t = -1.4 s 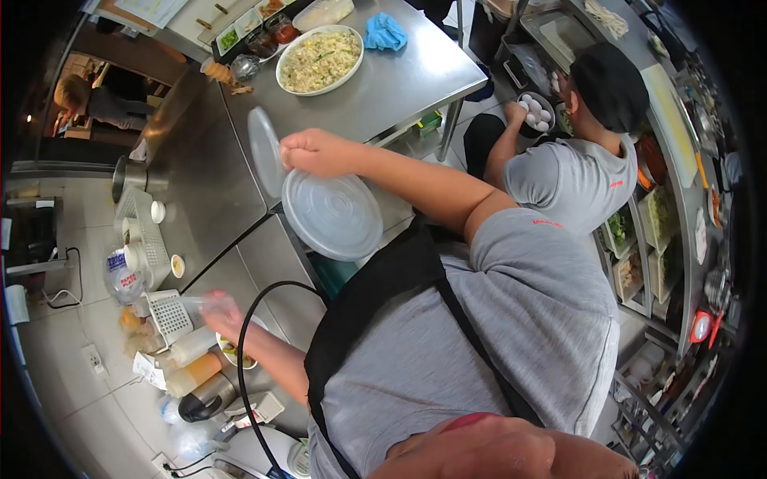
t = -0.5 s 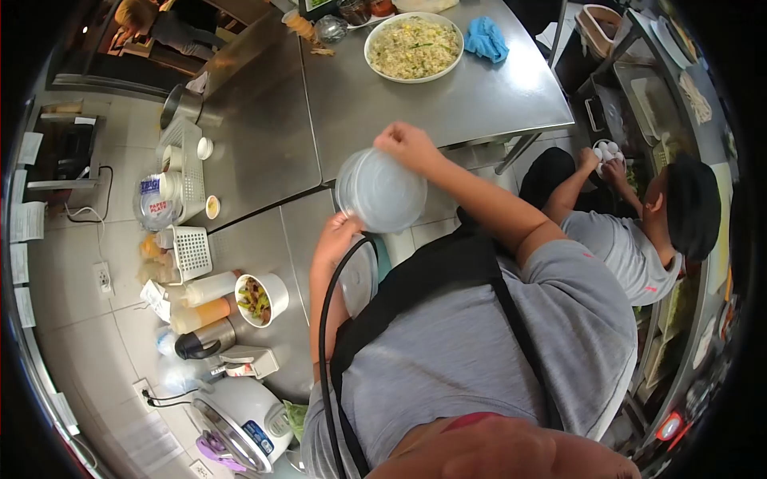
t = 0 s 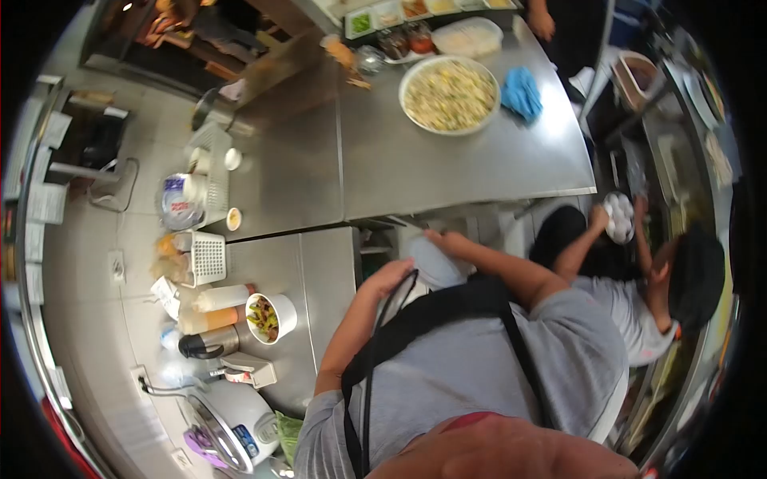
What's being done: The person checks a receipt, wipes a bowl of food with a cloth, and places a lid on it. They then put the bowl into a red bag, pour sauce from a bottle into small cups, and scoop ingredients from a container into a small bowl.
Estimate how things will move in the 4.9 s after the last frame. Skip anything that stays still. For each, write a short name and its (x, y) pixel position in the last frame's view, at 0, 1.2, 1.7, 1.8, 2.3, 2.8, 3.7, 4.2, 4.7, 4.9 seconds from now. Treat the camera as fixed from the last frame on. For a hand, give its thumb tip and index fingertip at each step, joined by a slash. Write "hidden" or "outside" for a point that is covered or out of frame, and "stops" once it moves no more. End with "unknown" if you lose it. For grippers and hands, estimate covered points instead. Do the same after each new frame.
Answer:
clear round plastic lid: (393, 299) (400, 279) (367, 269) (357, 274) (245, 328) (256, 326) (267, 318) (267, 319) (277, 336) (277, 336)
white paper takeout bowl of food: (270, 319) (270, 319) (270, 319) (270, 319) (270, 319) (265, 318) (271, 316) (269, 319) (278, 337) (278, 337)
left hand: (413, 259)/(418, 270) (385, 239)/(392, 249) (332, 268)/(338, 272) (320, 279)/(327, 281) (267, 359)/(268, 354) (263, 338)/(261, 338) (254, 334)/(255, 329) (255, 335)/(257, 329) (273, 352)/(267, 350) (278, 361)/(276, 358)
right hand: (426, 234)/(439, 244) (523, 177)/(527, 168) (405, 251)/(392, 256) (370, 263)/(360, 262) (257, 318)/(244, 325) (282, 335)/(261, 335) (244, 312)/(248, 308) (243, 311)/(244, 309) (226, 343)/(233, 342) (242, 376)/(250, 371)

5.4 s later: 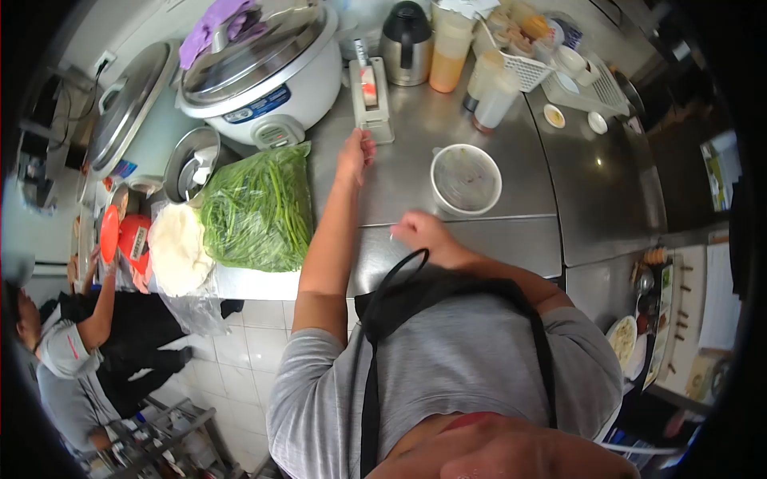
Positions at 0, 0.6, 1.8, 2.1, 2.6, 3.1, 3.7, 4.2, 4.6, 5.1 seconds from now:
clear round plastic lid: (466, 178) (466, 178) (468, 169) (470, 168) (470, 168) (470, 168) (461, 168) (467, 165) (454, 154) (462, 151)
white paper takeout bowl of food: (465, 182) (465, 182) (465, 173) (468, 171) (468, 171) (468, 171) (461, 172) (469, 170) (457, 160) (465, 156)
left hand: (360, 131)/(369, 135) (382, 136)/(380, 141) (425, 180)/(438, 171) (387, 189)/(406, 188) (348, 148)/(362, 151) (383, 137)/(375, 140) (444, 143)/(442, 147) (439, 149)/(445, 151) (430, 152)/(430, 156) (423, 144)/(422, 144)
right hand: (392, 229)/(402, 235) (466, 215)/(467, 219) (499, 158)/(486, 159) (389, 107)/(394, 115) (389, 222)/(400, 229) (432, 225)/(440, 232) (481, 198)/(480, 200) (485, 200)/(499, 180) (473, 172)/(474, 154) (459, 183)/(465, 146)

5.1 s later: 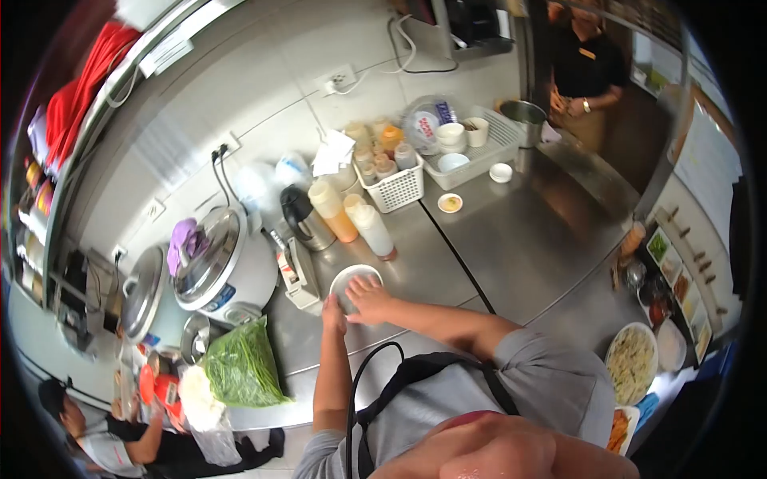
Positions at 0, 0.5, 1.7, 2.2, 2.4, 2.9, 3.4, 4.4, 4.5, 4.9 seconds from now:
white paper receipt: hidden hidden (218, 314) (266, 366) (267, 375) (287, 363) (361, 315) (370, 308) stops
left hand: (331, 295)/(336, 293) (340, 297)/(345, 298) (219, 350)/(234, 337) (254, 368)/(260, 361) (256, 376)/(261, 370) (277, 359)/(282, 357) (349, 310)/(353, 308) (285, 342)/(287, 348) (247, 346)/(251, 349) (230, 356)/(232, 357)
right hand: (351, 316)/(349, 286) (378, 283)/(383, 270) (224, 302)/(225, 303) (291, 280)/(301, 281) (292, 288)/(300, 289) (294, 293)/(302, 291) (346, 294)/(348, 295) (302, 251)/(312, 227) (188, 211)/(193, 187) (53, 115)/(61, 112)

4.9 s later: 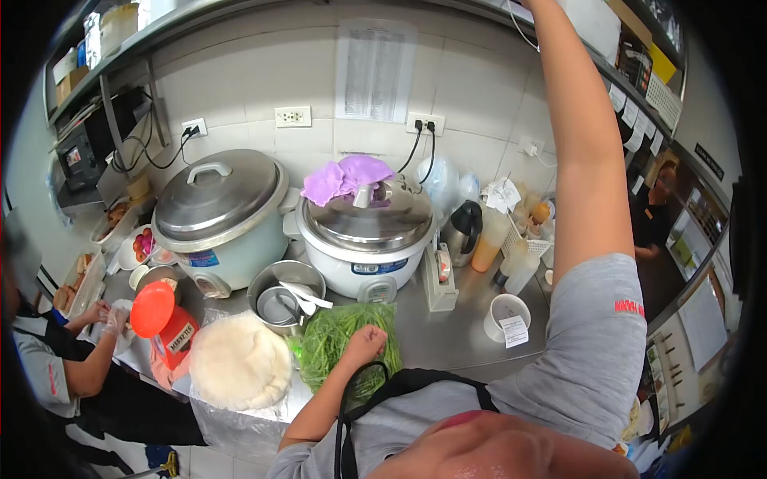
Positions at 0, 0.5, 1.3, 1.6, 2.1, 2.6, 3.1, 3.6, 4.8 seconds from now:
red fabric carry bag: hidden hidden hidden outside (389, 317) (466, 344) (521, 325) (528, 316) (453, 361)
left hand: (385, 335)/(383, 338) (378, 334)/(377, 335) (378, 333)/(378, 334) (378, 333)/(378, 334) (410, 311)/(431, 307) (496, 323)/(493, 316) (537, 309)/(532, 302) (523, 322)/(520, 317) (483, 356)/(475, 350)
right hand: outside outside outside outside (432, 368)/(439, 360) (608, 390)/(606, 388) (624, 453)/(624, 450) (655, 395)/(658, 396) (489, 356)/(485, 359)

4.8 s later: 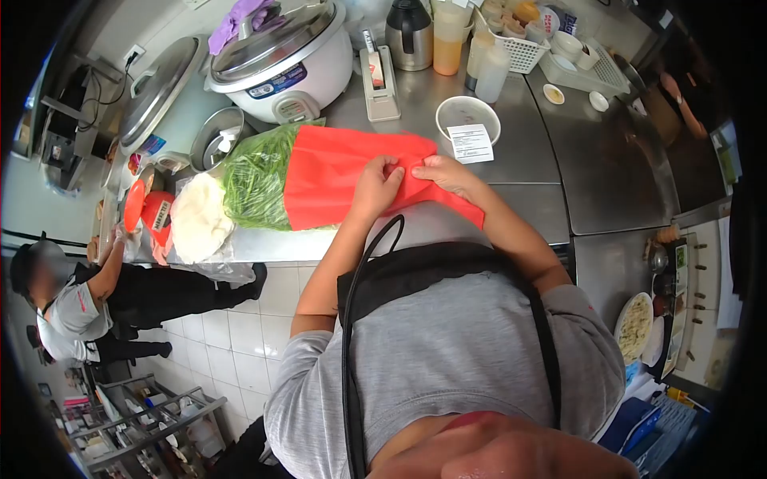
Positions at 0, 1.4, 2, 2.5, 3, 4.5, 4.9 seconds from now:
clear round plastic lid: (467, 120) (467, 120) (467, 120) (467, 120) hidden (491, 86) (384, 136)
white paper takeout bowl of food: (467, 123) (467, 123) (467, 123) (467, 123) (467, 123) (484, 93) (385, 139)
white paper receipt: (470, 144) (470, 144) (470, 144) (470, 144) (470, 144) (493, 123) (406, 177)
red fabric carry bag: (357, 177) (359, 181) (347, 182) (351, 149) (375, 146) (387, 173) (416, 208)
left hand: (400, 171)/(393, 163) (412, 164)/(408, 168) (408, 149)/(411, 151) (333, 148)/(340, 143) (295, 167)/(254, 153) (338, 132)/(330, 130) (373, 136)/(385, 139)
right hand: (413, 172)/(412, 176) (405, 189)/(407, 193) (415, 148)/(409, 150) (423, 126)/(409, 120) (416, 74)/(402, 77) (518, 116)/(505, 106) (431, 145)/(416, 135)

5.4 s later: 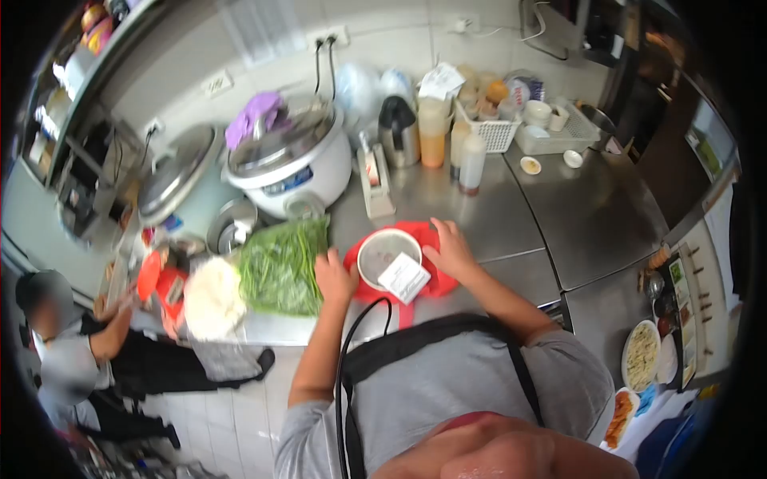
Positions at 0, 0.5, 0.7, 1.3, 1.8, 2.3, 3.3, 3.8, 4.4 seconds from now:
white paper receipt: (404, 278) (403, 280) (395, 272) (400, 259) hidden hidden hidden hidden hidden
red fabric carry bag: (401, 263) (388, 261) (385, 259) (393, 251) (401, 256) (420, 261) (643, 189) (644, 179) (644, 179)
small white sauce dish: hidden (573, 159) (573, 159) (573, 159) (573, 159) (573, 159) (573, 159) (572, 156) (544, 163)
left hand: (353, 264)/(334, 250) (337, 267)/(336, 270) (333, 254)/(332, 254) (326, 228)/(322, 223) (335, 236)/(329, 229) (412, 194)/(419, 192) (477, 190)/(476, 189) (484, 203)/(481, 203) (484, 202)/(481, 203)
right hand: (430, 243)/(436, 220) (442, 218)/(439, 222) (433, 210)/(430, 216) (447, 186)/(441, 172) (419, 232)/(423, 216) (406, 225)/(409, 166) (652, 160)/(652, 152) (581, 157)/(578, 157) (549, 169)/(550, 164)

